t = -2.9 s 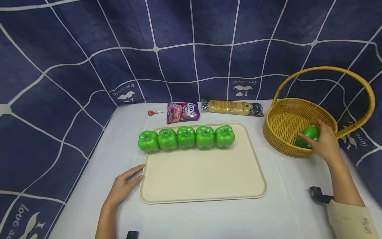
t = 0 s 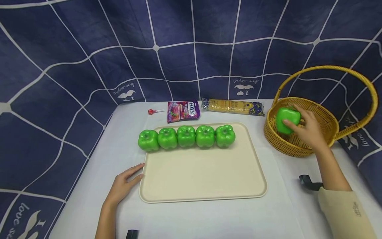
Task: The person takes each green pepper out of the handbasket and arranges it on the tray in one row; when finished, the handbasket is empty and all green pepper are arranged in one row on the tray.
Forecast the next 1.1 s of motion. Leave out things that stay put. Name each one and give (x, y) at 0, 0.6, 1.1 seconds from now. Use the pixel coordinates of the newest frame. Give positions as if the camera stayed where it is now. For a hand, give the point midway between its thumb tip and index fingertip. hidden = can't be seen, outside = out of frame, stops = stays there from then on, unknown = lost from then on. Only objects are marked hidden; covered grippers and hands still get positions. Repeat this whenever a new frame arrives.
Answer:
green bell pepper: (288, 120) (252, 129) (245, 135)
right hand: (291, 112) (253, 129) (245, 134)

